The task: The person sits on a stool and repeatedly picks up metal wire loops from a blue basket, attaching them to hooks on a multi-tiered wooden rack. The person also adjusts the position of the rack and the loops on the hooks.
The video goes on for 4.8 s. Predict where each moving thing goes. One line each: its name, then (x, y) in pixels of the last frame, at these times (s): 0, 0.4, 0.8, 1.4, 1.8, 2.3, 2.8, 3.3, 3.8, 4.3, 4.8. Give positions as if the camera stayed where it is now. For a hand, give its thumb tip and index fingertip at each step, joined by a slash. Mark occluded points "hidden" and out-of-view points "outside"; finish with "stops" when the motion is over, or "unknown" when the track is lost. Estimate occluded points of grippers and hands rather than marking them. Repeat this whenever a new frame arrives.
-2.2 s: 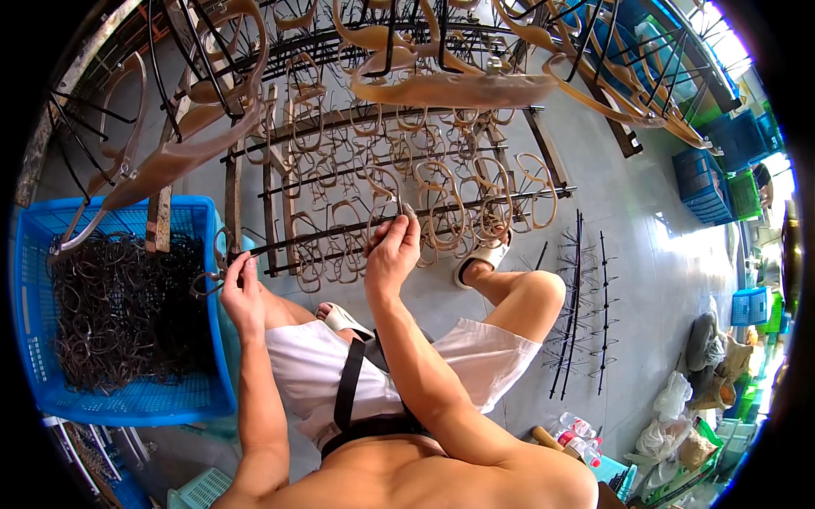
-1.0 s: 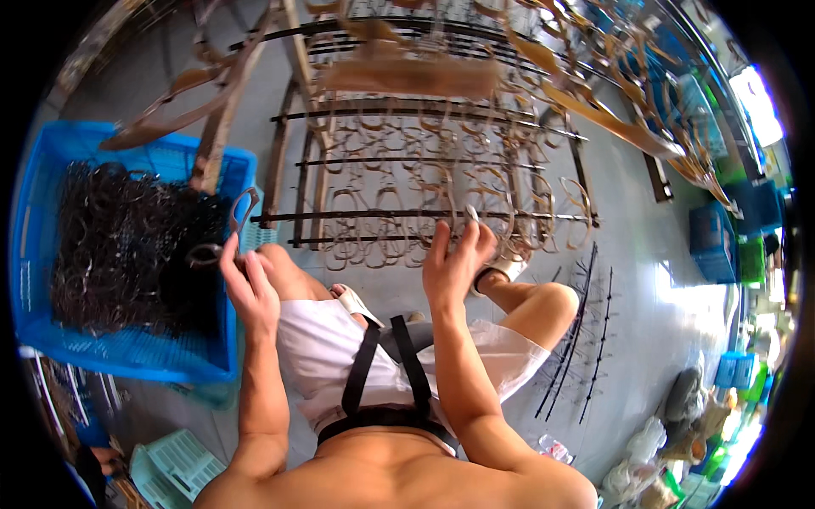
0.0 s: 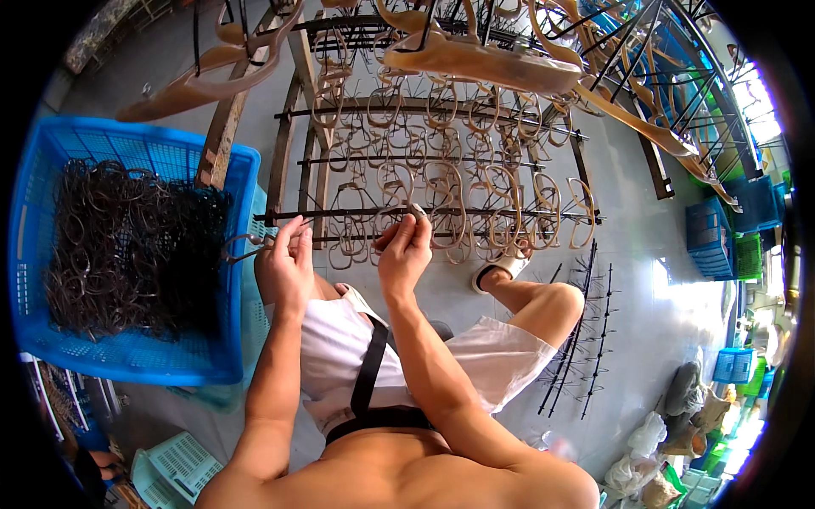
brown eyeglass frame: (250, 246) (252, 238) (251, 235) (252, 233) (254, 230) (253, 235) (234, 247) (314, 309) (361, 220) (345, 210) (342, 206)
left hand: (305, 234)/(299, 221) (301, 222)/(300, 219) (301, 223)/(299, 219) (304, 222)/(304, 218) (309, 221)/(311, 219) (308, 222)/(311, 219) (277, 232)/(272, 220) (270, 272)/(283, 275) (298, 262)/(302, 262) (321, 229)/(313, 217) (320, 226)/(315, 215)
right hand: (407, 216)/(401, 221) (409, 216)/(397, 217) (396, 213)/(386, 215) (395, 210)/(384, 214) (382, 214)/(378, 207) (386, 217)/(391, 202) (394, 210)/(397, 200) (331, 308)/(328, 289) (358, 241)/(361, 228) (352, 214)/(353, 212) (345, 215)/(340, 215)

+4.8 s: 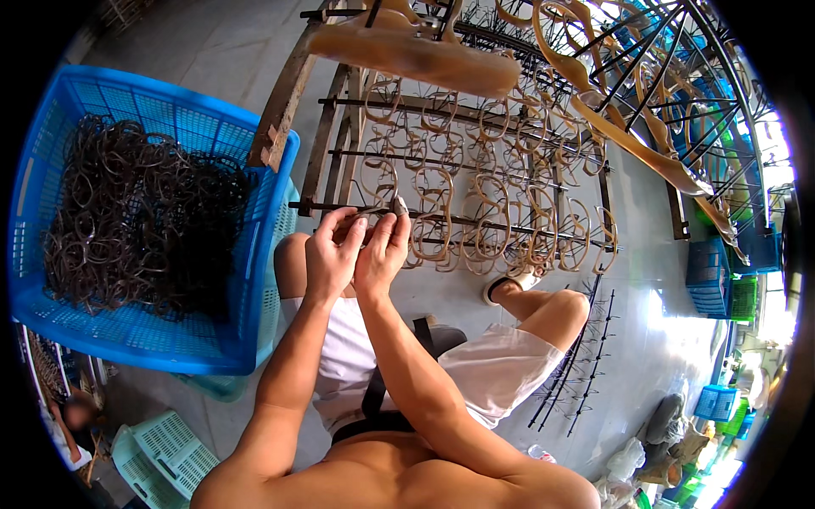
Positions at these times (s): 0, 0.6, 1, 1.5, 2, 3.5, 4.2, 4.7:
black hook rod loaded with eyeglass frames: (458, 219) (458, 219) (458, 219) (458, 219) (458, 219) (510, 226) (542, 115) (530, 97)
brown eyeglass frame: (489, 220) (489, 220) (489, 220) (489, 220) (489, 220) (587, 240) hidden hidden
brown eyeglass frame: (385, 206) (383, 208) (378, 203) (383, 203) (371, 203) (315, 182) hidden hidden
left hand: (361, 223)/(355, 211) (357, 222)/(353, 214) (341, 218)/(348, 216) (346, 216)/(353, 220) (345, 214)/(349, 218) (277, 208)/(273, 182) (277, 77)/(274, 61) (266, 68)/(263, 74)
right hand: (388, 215)/(381, 214) (380, 219)/(373, 219) (366, 223)/(364, 216) (374, 221)/(380, 203) (367, 222)/(376, 201) (667, 263)/(673, 254) (658, 178)/(655, 175) (627, 324)/(630, 321)

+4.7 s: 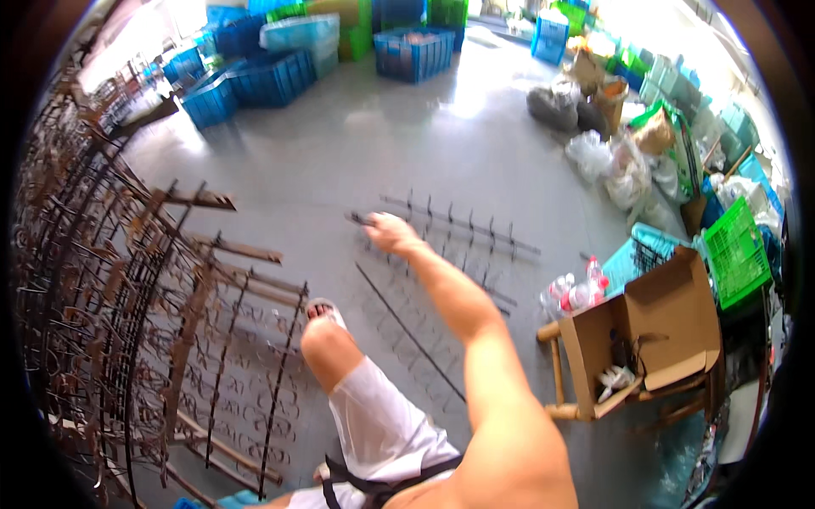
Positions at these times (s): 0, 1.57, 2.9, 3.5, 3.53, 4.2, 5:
black hook rod: (433, 263) (437, 282) (257, 381) stops
left hand: outside (194, 501)/(188, 500) (219, 503)/(220, 497) (229, 508)/(230, 501) (228, 508)/(229, 501) outside outside
right hand: (367, 229)/(370, 219) (530, 365)/(541, 364) (296, 262)/(286, 252) (271, 287)/(266, 274) (272, 288)/(267, 275) (303, 337)/(298, 325) (289, 484)/(272, 478)

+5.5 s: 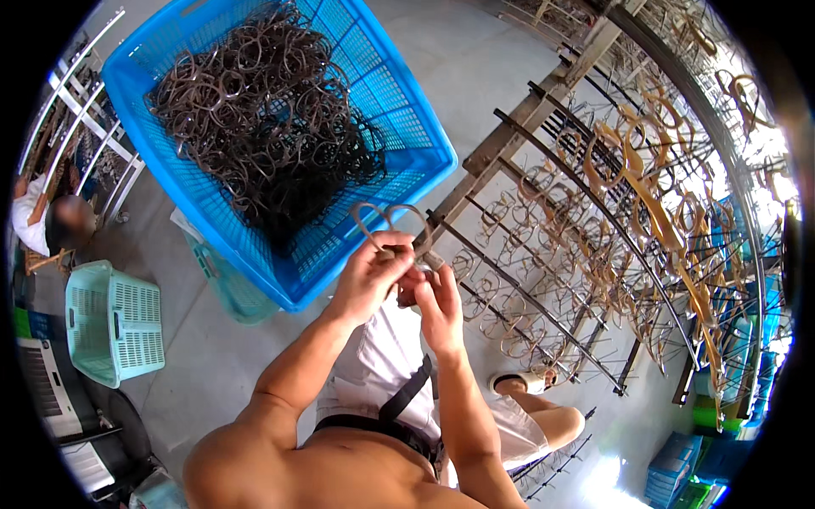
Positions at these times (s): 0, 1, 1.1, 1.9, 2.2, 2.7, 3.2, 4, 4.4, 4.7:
brown eyeglass frame: (407, 242) (636, 407) (627, 384) (625, 379) (625, 379) (624, 373) (625, 377) stops
brown eyeglass frame: (373, 232) (508, 348) (508, 350) (487, 361) (494, 360) (495, 360) (508, 364) (589, 389) (609, 360) (606, 358)
left hand: (407, 257)/(409, 241) (499, 375)/(508, 368) (497, 383)/(499, 382) (485, 367)/(488, 362) (489, 369)/(496, 360) (490, 363)/(495, 356) (504, 368)/(508, 361) (530, 341)/(540, 323) (295, 186)/(280, 176) (286, 215)/(275, 209)
right hand: (416, 286)/(422, 255) (633, 421)/(632, 415) (629, 400)/(626, 393) (627, 391)/(625, 385) (626, 391)/(624, 386) (622, 381)/(621, 375) (626, 386)/(622, 381) (592, 392)/(592, 384) (611, 377)/(608, 369) (612, 375)/(610, 370)

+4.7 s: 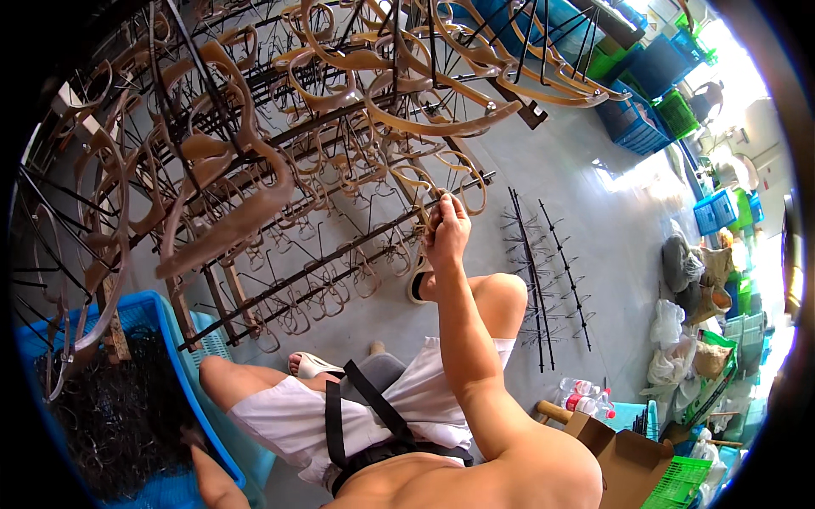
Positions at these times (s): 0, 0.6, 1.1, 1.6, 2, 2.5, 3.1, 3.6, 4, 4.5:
brown eyeglass frame: hidden hidden hidden hidden (220, 408) (331, 386) (379, 212) (372, 215) (358, 224) (361, 225)
brown eyeglass frame: hidden hidden hidden hidden (168, 394) (281, 334) (317, 384) (308, 370) stops
left hand: (196, 420)/(190, 426) (199, 405)/(196, 412) (191, 407)/(191, 416) (166, 399)/(172, 407) (208, 427)/(214, 415) (271, 383)/(294, 387) (254, 389)/(282, 414) (261, 386)/(284, 389) (264, 382)/(289, 381) (264, 385)/(289, 381)
right hand: (447, 196)/(439, 196) (428, 205)/(419, 202) (426, 207)/(421, 208) (451, 198)/(446, 204) (247, 400)/(238, 395) (341, 378)/(339, 372) (396, 213)/(388, 223) (392, 212)/(382, 218) (372, 228)/(365, 238) (377, 228)/(374, 243)

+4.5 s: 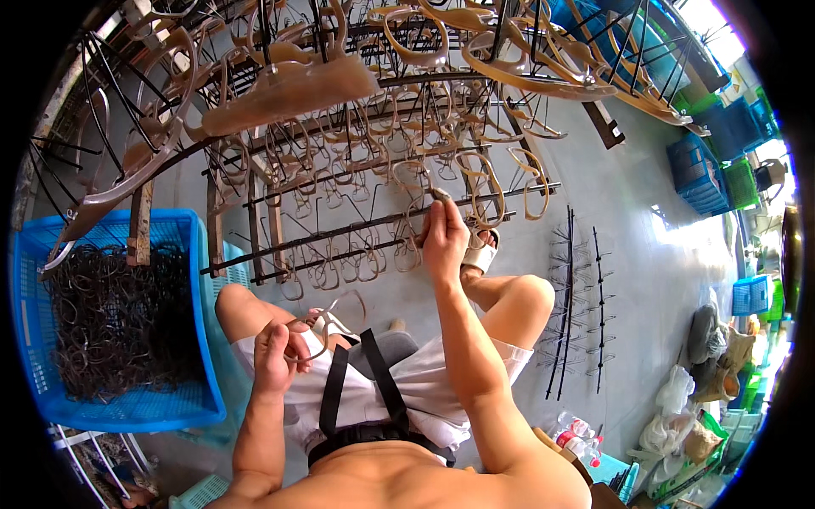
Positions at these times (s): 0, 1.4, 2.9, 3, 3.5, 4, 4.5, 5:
brown eyeglass frame: (329, 323) (383, 206) (370, 200) (374, 200) (383, 201) (375, 206) (366, 211) (356, 217)
brown eyeglass frame: hidden hidden hidden hidden hidden (174, 338) (186, 346) (309, 258)
brown eyeglass frame: hidden hidden hidden hidden hidden (174, 343) (173, 366) (195, 352)
left hand: (276, 326)/(303, 329) (172, 305)/(175, 303) (193, 324)/(190, 330) (190, 326)/(183, 329) (196, 333)/(195, 337) (164, 333)/(168, 333) (173, 352)/(172, 344) (189, 355)/(180, 337)
right hand: (435, 202)/(427, 217) (400, 208)/(390, 222) (383, 202)/(383, 213) (389, 202)/(387, 214) (386, 211)/(392, 212) (306, 293)/(310, 263) (191, 343)/(188, 314) (312, 252)/(309, 250)

